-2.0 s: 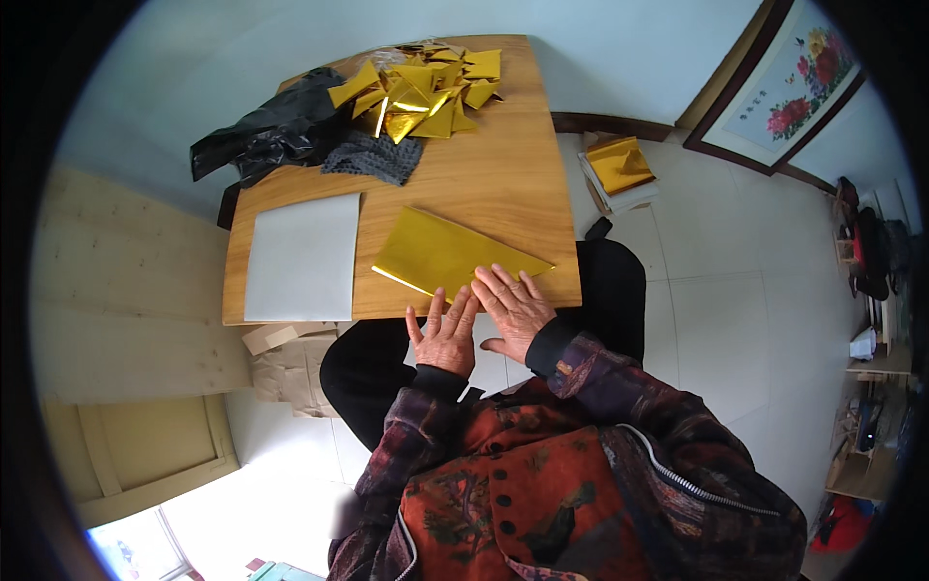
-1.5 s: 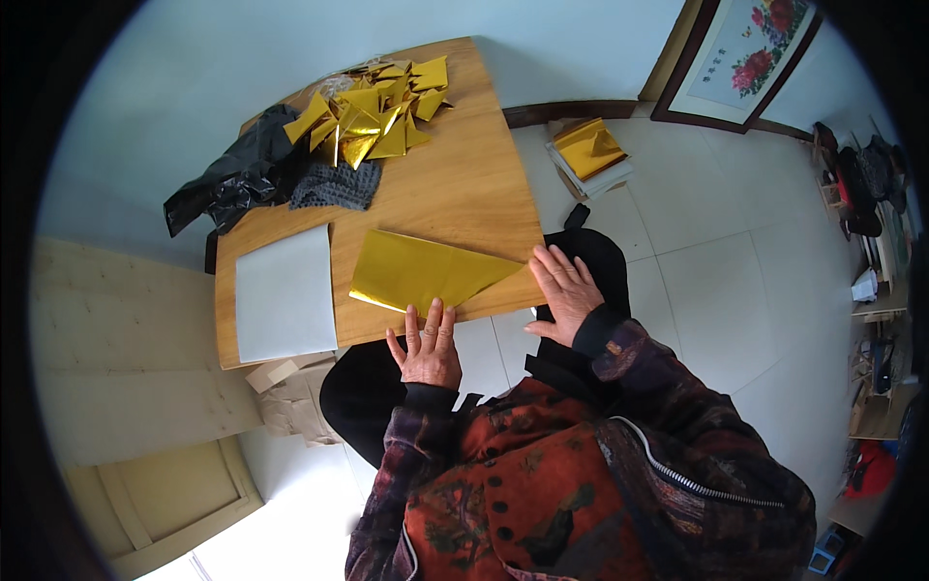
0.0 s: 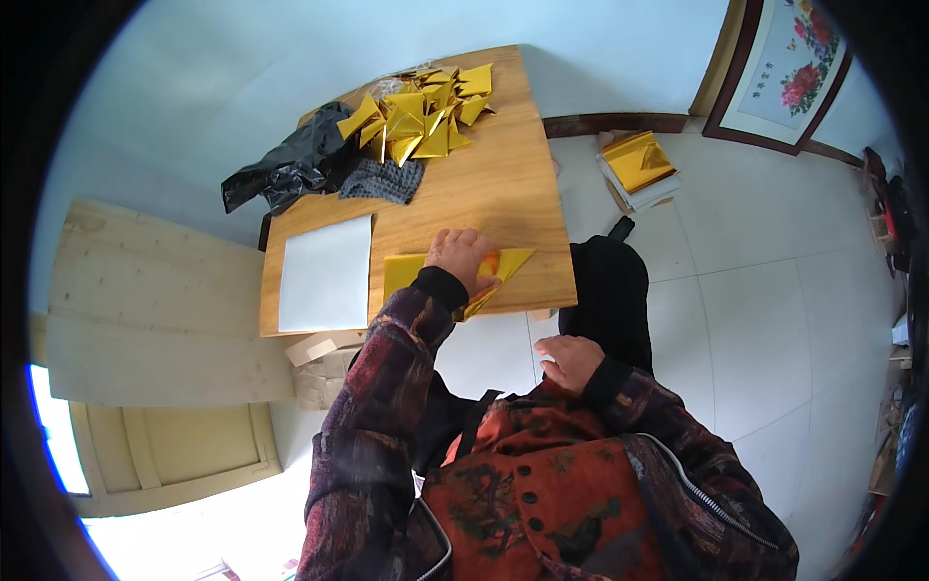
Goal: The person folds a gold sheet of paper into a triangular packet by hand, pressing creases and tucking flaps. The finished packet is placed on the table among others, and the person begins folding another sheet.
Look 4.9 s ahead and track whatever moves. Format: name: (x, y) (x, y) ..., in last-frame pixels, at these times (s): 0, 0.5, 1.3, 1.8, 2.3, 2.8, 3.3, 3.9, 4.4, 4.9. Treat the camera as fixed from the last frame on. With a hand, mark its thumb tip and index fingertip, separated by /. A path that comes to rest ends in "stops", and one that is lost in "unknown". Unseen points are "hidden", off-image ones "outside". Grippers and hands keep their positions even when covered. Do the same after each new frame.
gold foil paper sheet: (453, 276) (466, 313) (520, 266) (504, 271) (515, 269) (517, 276) (514, 275) stops
left hand: (491, 282)/(486, 247) (460, 262)/(438, 267) (457, 272)/(457, 257) (432, 285)/(419, 261) (473, 294)/(460, 261) (473, 291)/(455, 258) (477, 292)/(462, 257) (507, 307)/(481, 257) (508, 324)/(490, 261) (506, 319)/(500, 281)
right hand: (542, 365)/(538, 348) (493, 360)/(484, 334) (486, 299)/(479, 260) (482, 303)/(479, 251) (483, 298)/(481, 250) (571, 273)/(577, 238) (573, 267)/(568, 244) (500, 283)/(487, 251) (499, 273)/(493, 235) (561, 293)/(548, 269)

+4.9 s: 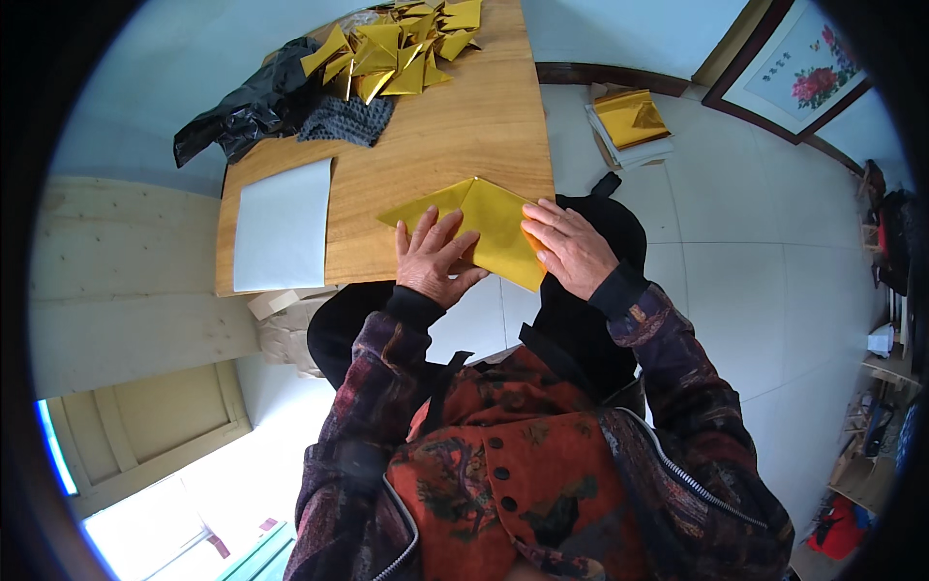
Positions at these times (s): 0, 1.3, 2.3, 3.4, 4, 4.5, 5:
gold foil paper sheet: (483, 228) (475, 215) (467, 214) (476, 216) (443, 238) (452, 232) (466, 228)
left hand: (478, 277)/(473, 235) (477, 268)/(472, 258) (477, 262)/(473, 257) (469, 272)/(459, 240) (379, 265)/(401, 249) (371, 229)/(364, 222) (414, 230)/(394, 198)
right hand: (541, 253)/(528, 225) (532, 250)/(542, 250) (513, 216)/(529, 223) (523, 247)/(519, 234) (506, 239)/(500, 221) (524, 234)/(520, 219) (519, 232)/(516, 218)

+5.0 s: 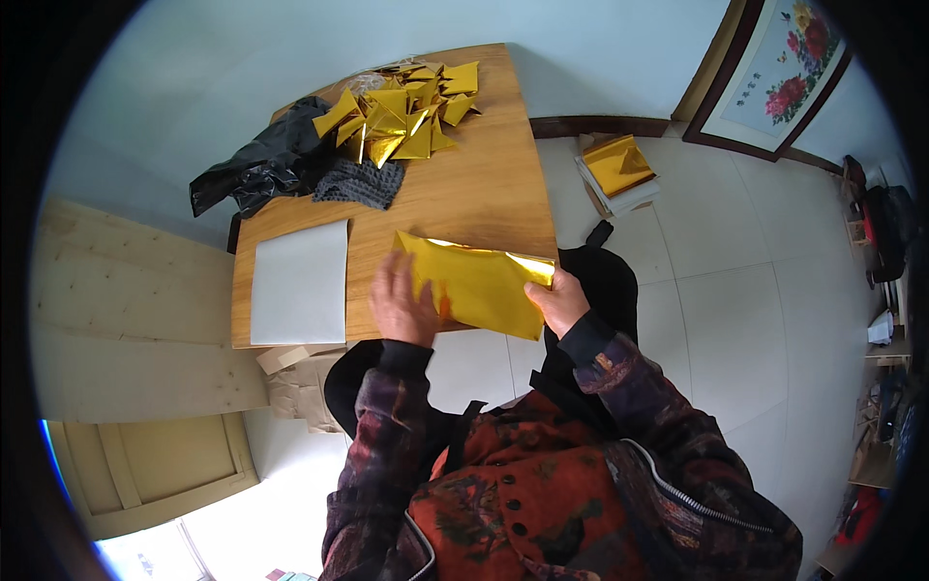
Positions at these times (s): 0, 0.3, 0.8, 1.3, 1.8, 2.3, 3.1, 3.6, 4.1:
gold foil paper sheet: (476, 285) (469, 285) (468, 285) (467, 291) (460, 286) (460, 283) (453, 272) stops
left hand: (428, 288)/(409, 258) (472, 316)/(438, 273) (471, 323)/(436, 276) (469, 330)/(432, 278) (457, 309)/(426, 257) (496, 333)/(507, 310) (476, 296)/(470, 296) stops
right hand: (525, 286)/(522, 273) (548, 280)/(545, 268) (491, 346)/(494, 300) (502, 361)/(498, 303) (518, 357)/(514, 296) (532, 350)/(522, 291) (546, 281)/(552, 278) (542, 279)/(556, 277) (541, 277)/(551, 271)

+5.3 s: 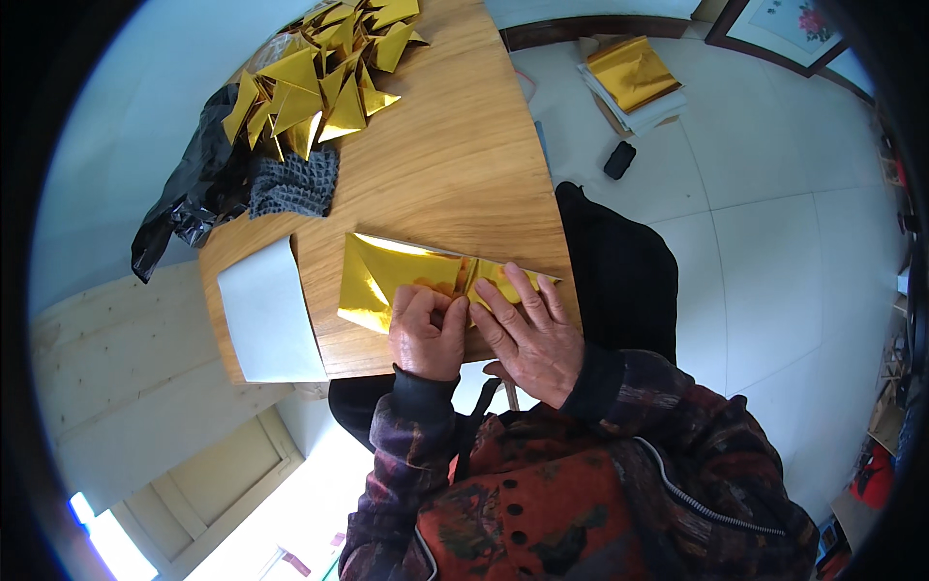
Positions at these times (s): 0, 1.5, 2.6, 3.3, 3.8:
gold foil paper sheet: (436, 283) (437, 277) (427, 267) stops
left hand: (461, 303)/(449, 311) (454, 302)/(456, 296) (464, 293)/(469, 284) (456, 304)/(461, 299) (454, 305)/(459, 298)
right hand: (492, 359)/(474, 304) (501, 322)/(481, 291) (520, 333)/(518, 272) (487, 307)/(474, 270) (484, 312)/(472, 272)

